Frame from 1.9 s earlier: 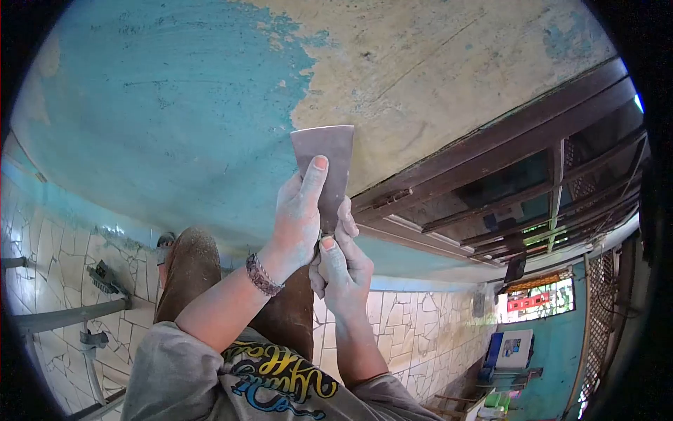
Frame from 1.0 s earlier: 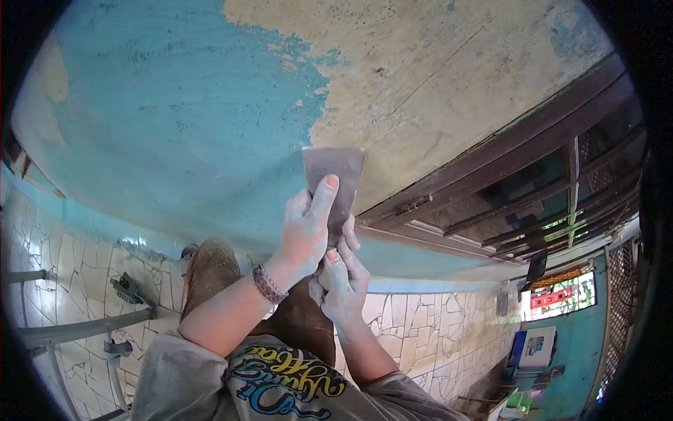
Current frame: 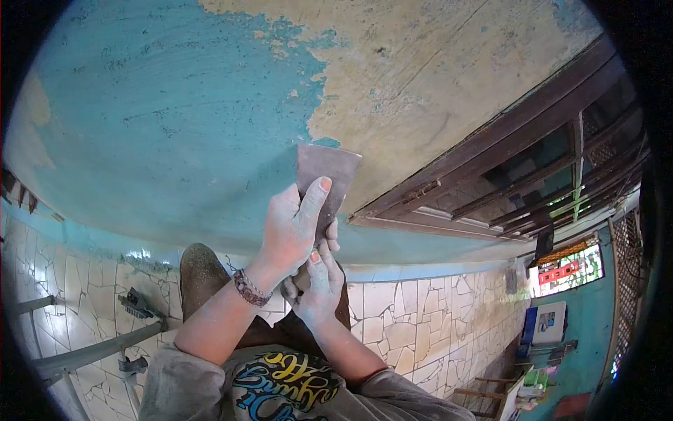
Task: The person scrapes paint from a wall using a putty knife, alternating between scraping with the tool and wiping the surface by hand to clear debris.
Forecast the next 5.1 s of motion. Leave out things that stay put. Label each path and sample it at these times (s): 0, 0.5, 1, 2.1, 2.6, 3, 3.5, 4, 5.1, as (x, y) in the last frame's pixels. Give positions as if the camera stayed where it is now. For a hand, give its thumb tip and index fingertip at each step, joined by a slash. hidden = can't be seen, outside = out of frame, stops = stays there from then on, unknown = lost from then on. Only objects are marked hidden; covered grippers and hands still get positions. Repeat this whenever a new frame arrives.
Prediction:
wide metal putty knife: (325, 198) (323, 199) (315, 199) (282, 208) (285, 190) (278, 190) (271, 200) (266, 203) (270, 195)
left hand: (328, 179)/(327, 205) (327, 179)/(325, 206) (320, 178)/(318, 205) (266, 244)/(263, 258) (263, 228)/(260, 229) (255, 223)/(243, 243) (250, 241)/(235, 256) (251, 238)/(232, 255) (249, 233)/(237, 242)
right hand: (313, 252)/(302, 234) (311, 253)/(301, 229) (300, 249)/(294, 227) (309, 180)/(275, 184) (308, 156)/(271, 172) (286, 188)/(264, 199) (262, 327)/(269, 327) (243, 337)/(246, 334) (300, 192)/(277, 178)

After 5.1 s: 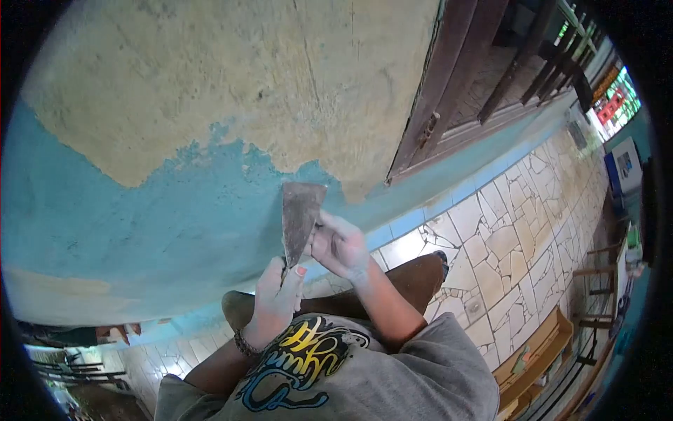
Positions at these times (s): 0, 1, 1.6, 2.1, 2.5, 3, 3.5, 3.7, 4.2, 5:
wide metal putty knife: (298, 226) (309, 222) (312, 222) (311, 221) (307, 219) (305, 222) (310, 222) (311, 219) (321, 214) (330, 238)
left hand: (299, 265)/(297, 273) (301, 263)/(312, 274) (308, 259)/(320, 266) (308, 258)/(320, 266) (306, 263)/(318, 271) (306, 264)/(320, 267) (316, 262)/(330, 269) (317, 263)/(333, 269) (335, 257)/(351, 254) (305, 214)/(326, 203)
right hand: (318, 209)/(295, 209) (305, 202)/(301, 197) (308, 193)/(304, 187) (306, 197)/(302, 196) (300, 199)/(298, 196) (299, 202)/(299, 197) (301, 201)/(299, 196) (302, 206)/(300, 199) (309, 199)/(309, 195) (359, 280)/(346, 253)

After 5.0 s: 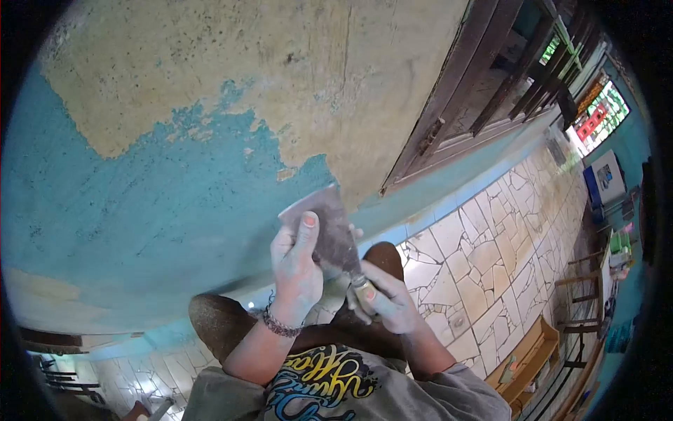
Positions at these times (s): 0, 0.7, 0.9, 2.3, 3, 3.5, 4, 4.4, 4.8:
wide metal putty knife: (333, 244) (344, 203) (339, 192) (348, 229) (358, 229) (350, 193) (345, 203) (350, 203) (349, 192)
left hand: (309, 214)/(330, 205) (331, 185)/(363, 194) (326, 178)/(358, 191) (313, 209)/(323, 221) (292, 269)/(284, 250) (313, 177)/(356, 168) (324, 187)/(351, 187) (327, 184)/(359, 187) (322, 173)/(357, 175)
right hand: (364, 291)/(346, 262) (374, 253)/(361, 226) (370, 249)/(358, 218) (376, 267)/(362, 243) (388, 281)/(372, 248) (390, 237)/(372, 209) (380, 244)/(360, 233) (383, 245)/(362, 229) (391, 234)/(371, 215)

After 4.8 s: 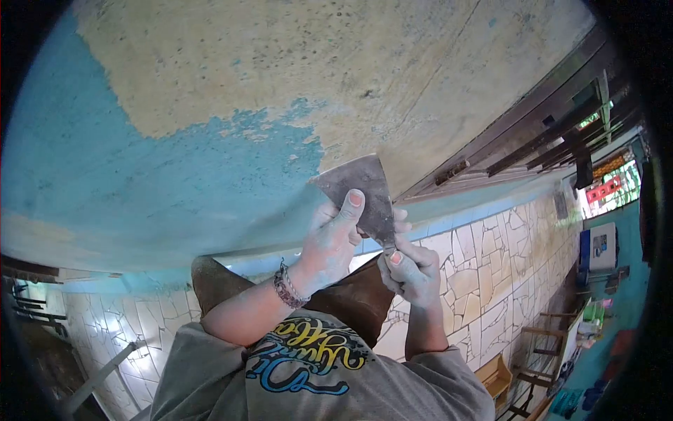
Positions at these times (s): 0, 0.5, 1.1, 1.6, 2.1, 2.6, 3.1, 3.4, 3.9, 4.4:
wide metal putty knife: (369, 208) (370, 209) (362, 205) (367, 210) (366, 211) (364, 211) (362, 222) (352, 224) (357, 227) (364, 229)
left hand: (353, 190)/(382, 197) (352, 188)/(380, 194) (343, 188)/(372, 194) (350, 197)/(372, 199) (342, 193)/(369, 196) (334, 190)/(360, 195) (332, 202)/(357, 206) (323, 204)/(346, 202) (324, 208)/(347, 202) (339, 212)/(359, 208)
right hand: (394, 255)/(380, 232) (394, 255)/(382, 231) (387, 255)/(380, 230) (393, 259)/(386, 234) (396, 257)/(389, 230) (398, 254)/(389, 229) (398, 261)/(388, 239) (386, 264)/(377, 240) (394, 268)/(388, 240) (392, 270)/(388, 244)

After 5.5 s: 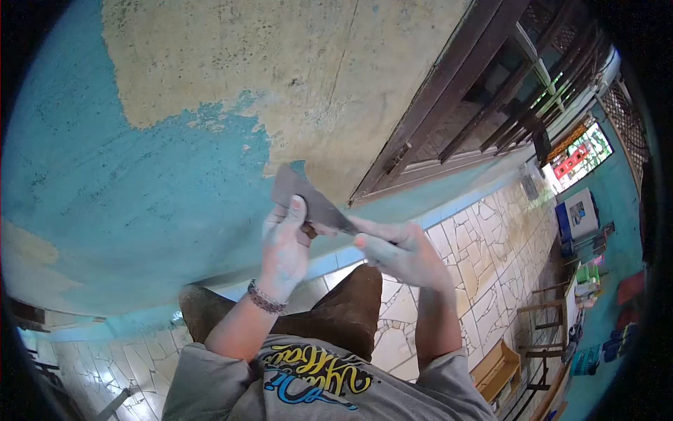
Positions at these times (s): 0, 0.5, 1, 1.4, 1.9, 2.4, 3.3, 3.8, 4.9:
wide metal putty knife: (320, 208) (314, 235) (357, 228) (372, 220) (342, 227) (319, 288) (345, 119) (326, 121) (337, 131)
left hand: (291, 199)/(304, 192) (291, 223)/(306, 226) (297, 224)/(306, 196) (259, 211)/(254, 175) (313, 265)/(316, 234) (196, 222)/(170, 200) (390, 102)/(385, 77) (373, 115)/(349, 117) (359, 117)/(349, 143)
right hand: (355, 241)/(343, 223) (353, 281)/(344, 254) (372, 280)/(370, 248) (385, 284)/(393, 253) (364, 294)/(368, 266) (356, 283)/(363, 270) (599, 112)/(548, 105) (569, 90)/(511, 110) (548, 157)/(500, 173)

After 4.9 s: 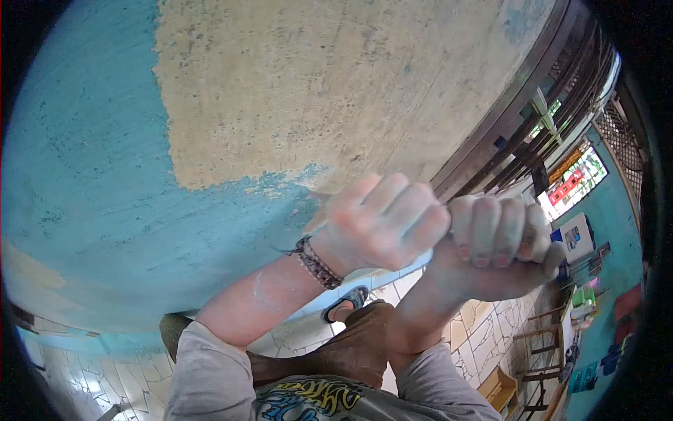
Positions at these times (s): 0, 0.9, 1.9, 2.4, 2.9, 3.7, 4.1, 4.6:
wide metal putty knife: (405, 216) (408, 225) (396, 239) (383, 247) (367, 254) (361, 247) (362, 246) (356, 252)
left hand: (415, 196)/(410, 224) (436, 213)/(433, 228) (413, 225)/(405, 241) (402, 244)/(395, 254) (386, 266)/(380, 267) (390, 262)/(393, 252) (390, 265)/(412, 242) (379, 266)/(395, 242)
right hand: (560, 248)/(529, 264) (575, 250)/(546, 285) (535, 263)/(518, 294) (476, 292)/(454, 285) (411, 304)/(407, 271) (395, 307)/(389, 278) (392, 306)/(386, 274) (377, 309)/(368, 280)

